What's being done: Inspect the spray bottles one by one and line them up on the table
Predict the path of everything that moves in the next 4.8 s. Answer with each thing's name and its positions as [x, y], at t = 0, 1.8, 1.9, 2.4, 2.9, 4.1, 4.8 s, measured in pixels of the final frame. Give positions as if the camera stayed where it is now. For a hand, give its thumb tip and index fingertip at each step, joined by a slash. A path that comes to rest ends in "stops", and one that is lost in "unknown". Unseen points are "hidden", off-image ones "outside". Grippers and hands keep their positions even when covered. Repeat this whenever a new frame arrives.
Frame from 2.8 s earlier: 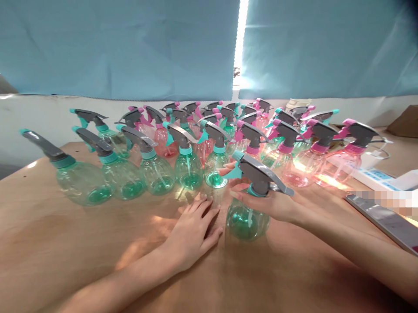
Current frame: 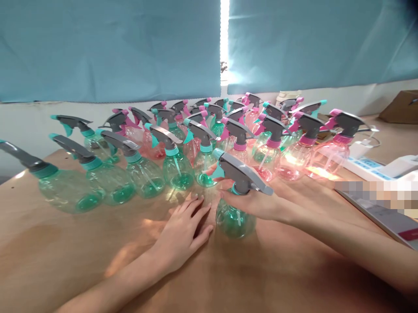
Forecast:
green spray bottle with grey trigger head: [238, 202] outside outside outside [10, 205] [17, 194] [17, 194]
green spray bottle with grey trigger head: [57, 183] [57, 183] [57, 183] [57, 183] [59, 196] [59, 243] [198, 241]
left hand: [209, 225]/[210, 206] outside/[46, 274] outside/[21, 281] outside [33, 207]/[7, 197] [24, 293]/[14, 256] [209, 287]/[185, 227]
right hand: [218, 191]/[216, 188] outside outside outside outside/[3, 151] outside [176, 292]/[166, 204]

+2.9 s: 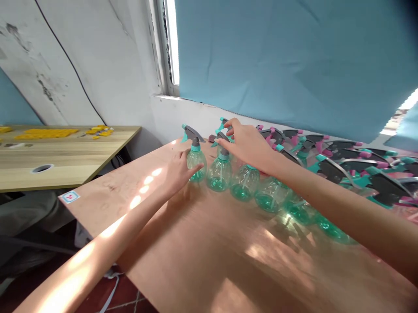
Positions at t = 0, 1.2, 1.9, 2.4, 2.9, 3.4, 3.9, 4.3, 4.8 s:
green spray bottle with grey trigger head: [221, 165] [226, 199] [367, 291] outside outside outside outside outside outside
left hand: [204, 164]/[193, 150] [233, 226]/[221, 195] outside/[389, 274] outside [380, 309]/[363, 258] [359, 290]/[349, 257] [359, 289]/[348, 258] [357, 288]/[346, 257] [352, 286]/[345, 256]
right hand: [220, 140]/[225, 127] [233, 183]/[226, 162] outside outside outside outside outside outside outside

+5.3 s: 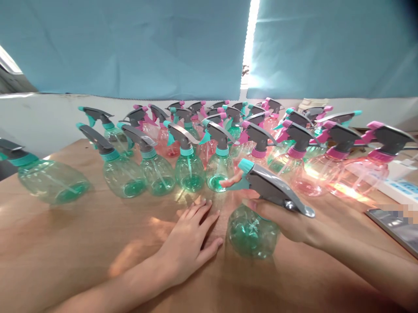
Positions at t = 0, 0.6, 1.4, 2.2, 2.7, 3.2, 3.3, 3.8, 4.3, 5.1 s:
right hand: [249, 200]/[225, 185] [245, 203]/[223, 169] [244, 200]/[222, 171] [247, 207]/[219, 184] [248, 206]/[234, 202] [252, 208]/[249, 209] [252, 208]/[259, 215] [246, 201]/[229, 188] [246, 201]/[227, 175] [246, 201]/[226, 172]

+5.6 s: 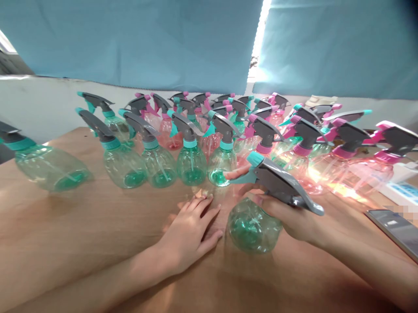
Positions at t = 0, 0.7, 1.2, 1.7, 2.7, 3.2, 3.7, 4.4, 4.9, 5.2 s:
right hand: [253, 198]/[230, 172] [255, 201]/[266, 209] [255, 198]/[260, 207] [252, 198]/[231, 173] [253, 196]/[230, 174] [254, 198]/[232, 175] [253, 199]/[248, 200] unknown

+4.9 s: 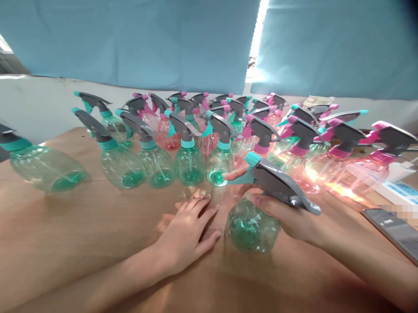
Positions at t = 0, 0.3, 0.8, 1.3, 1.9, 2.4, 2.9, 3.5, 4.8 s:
green spray bottle with grey trigger head: [257, 210] [257, 211] [257, 211] [257, 211] [256, 212] [262, 213] [268, 215] [212, 257] [13, 190]
green spray bottle with grey trigger head: [116, 156] [116, 156] [116, 156] [116, 156] [116, 156] [116, 156] [116, 156] [116, 156] [103, 166]
left hand: [216, 231]/[218, 209] [216, 231]/[218, 209] [216, 231]/[218, 209] [216, 231]/[218, 209] [216, 231]/[218, 208] [216, 226]/[218, 208] [220, 236]/[226, 210] [220, 287]/[212, 220] [72, 203]/[59, 183]
right hand: [251, 198]/[231, 176] [248, 198]/[230, 176] [249, 197]/[229, 177] [252, 199]/[232, 183] [254, 199]/[249, 206] unknown

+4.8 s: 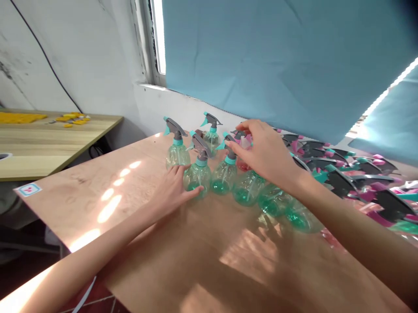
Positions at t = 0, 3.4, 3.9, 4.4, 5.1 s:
green spray bottle with grey trigger head: [199, 170] [255, 170] stops
green spray bottle with grey trigger head: [226, 168] [359, 272] [364, 274] [367, 275] [370, 277]
left hand: [201, 185]/[192, 167] [336, 312]/[316, 254] [312, 284]/[308, 252] [310, 280]/[308, 252] [312, 280]/[308, 252]
right hand: [231, 144]/[236, 130] [386, 263]/[366, 239] [388, 262]/[364, 222] unknown

